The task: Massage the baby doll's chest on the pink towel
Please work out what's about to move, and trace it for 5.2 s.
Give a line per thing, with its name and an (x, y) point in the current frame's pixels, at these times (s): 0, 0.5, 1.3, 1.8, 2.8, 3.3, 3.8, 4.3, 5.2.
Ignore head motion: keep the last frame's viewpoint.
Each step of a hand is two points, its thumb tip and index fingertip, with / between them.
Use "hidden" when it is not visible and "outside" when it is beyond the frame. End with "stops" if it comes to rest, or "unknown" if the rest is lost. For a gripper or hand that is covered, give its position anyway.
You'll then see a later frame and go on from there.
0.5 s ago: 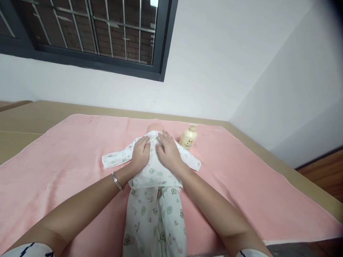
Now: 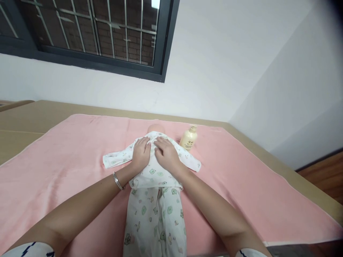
baby doll in white patterned pajamas: (156, 178) (154, 178) (154, 174) stops
left hand: (149, 142)/(152, 138) (148, 143)/(152, 139) (147, 142)/(151, 139) (146, 143)/(149, 139) (146, 145)/(149, 141) (148, 149)/(151, 144) (147, 148)/(150, 143) stops
right hand: (157, 148)/(153, 140) (151, 155)/(155, 142) (154, 149)/(157, 138) (154, 148)/(155, 138) (151, 144)/(155, 136) (154, 149)/(157, 139) (153, 146)/(156, 137) (153, 147)/(156, 138) (152, 144)/(156, 137)

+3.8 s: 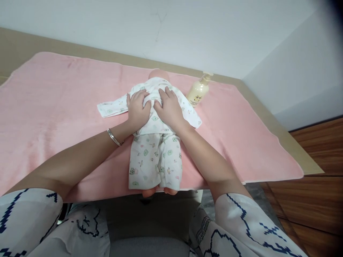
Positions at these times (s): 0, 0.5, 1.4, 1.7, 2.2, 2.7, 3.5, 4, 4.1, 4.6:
left hand: (148, 101)/(152, 95) (148, 101)/(151, 96) (148, 99)/(151, 93) (148, 102)/(152, 95) (150, 105)/(153, 98) (180, 60)/(193, 67) (173, 45)/(196, 49) (184, 87)/(181, 66) (186, 88)/(182, 69) (151, 88)/(139, 36)
right hand: (155, 99)/(159, 88) (155, 99)/(158, 88) (154, 95)/(158, 87) (156, 99)/(159, 90) (158, 106)/(161, 93) (211, 65)/(209, 54) (169, 60)/(176, 47) (193, 52)/(172, 15) (197, 61)/(184, 18) unknown

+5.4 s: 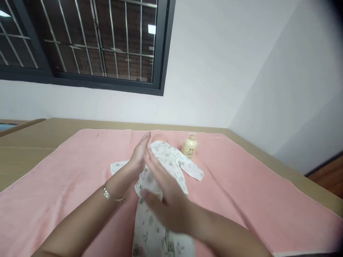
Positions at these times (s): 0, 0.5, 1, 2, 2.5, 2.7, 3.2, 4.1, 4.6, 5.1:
left hand: (147, 135)/(150, 132) (150, 148)/(151, 143) (151, 149)/(152, 143) (157, 153)/(158, 148) (156, 152)/(158, 149) (159, 155)/(161, 150) (158, 155)/(161, 151) (156, 151)/(156, 147) stops
right hand: (142, 187)/(148, 150) (157, 153)/(154, 148) (157, 152)/(156, 146) (162, 152)/(162, 154) (162, 156)/(160, 155) (165, 149)/(164, 150) (165, 151)/(164, 151) (161, 152)/(161, 146) stops

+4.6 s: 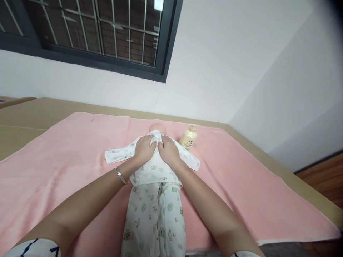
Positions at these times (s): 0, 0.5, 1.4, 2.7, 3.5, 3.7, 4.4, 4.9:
left hand: (154, 140)/(154, 136) (154, 140)/(154, 136) (157, 143)/(157, 138) (157, 142)/(159, 139) (152, 141)/(151, 133) (150, 140)/(148, 131) (179, 137)/(183, 141) (179, 117)/(188, 123)
right hand: (160, 141)/(160, 135) (160, 141)/(160, 135) (162, 140)/(159, 140) (162, 142)/(160, 143) (158, 142)/(156, 134) (158, 143)/(155, 137) (198, 126)/(195, 119) (191, 132)/(190, 122)

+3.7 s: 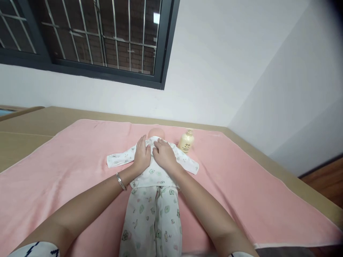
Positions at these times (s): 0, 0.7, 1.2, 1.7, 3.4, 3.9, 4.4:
left hand: (148, 144)/(146, 135) (175, 140)/(179, 144) (175, 122)/(185, 127) (162, 132)/(172, 138) unknown
right hand: (155, 147)/(153, 141) (193, 130)/(191, 123) (187, 135)/(187, 126) (182, 142)/(186, 129) (122, 206)/(132, 157) (105, 227)/(99, 193) (154, 147)/(148, 135)

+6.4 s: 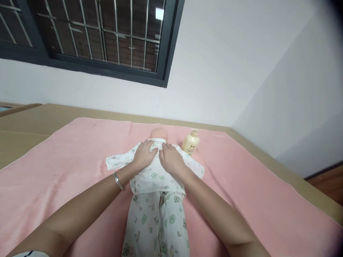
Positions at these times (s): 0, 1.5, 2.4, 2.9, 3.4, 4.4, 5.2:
left hand: (156, 147)/(155, 141) (155, 148)/(157, 142) (154, 148)/(156, 141) (153, 147)/(153, 140) (153, 147)/(153, 141) (181, 121)/(190, 127) (156, 133)/(173, 136)
right hand: (161, 149)/(162, 144) (160, 152)/(161, 145) (163, 146)/(164, 145) (159, 148)/(159, 140) (160, 147)/(159, 139) (197, 138)/(194, 126) (171, 141)/(169, 132)

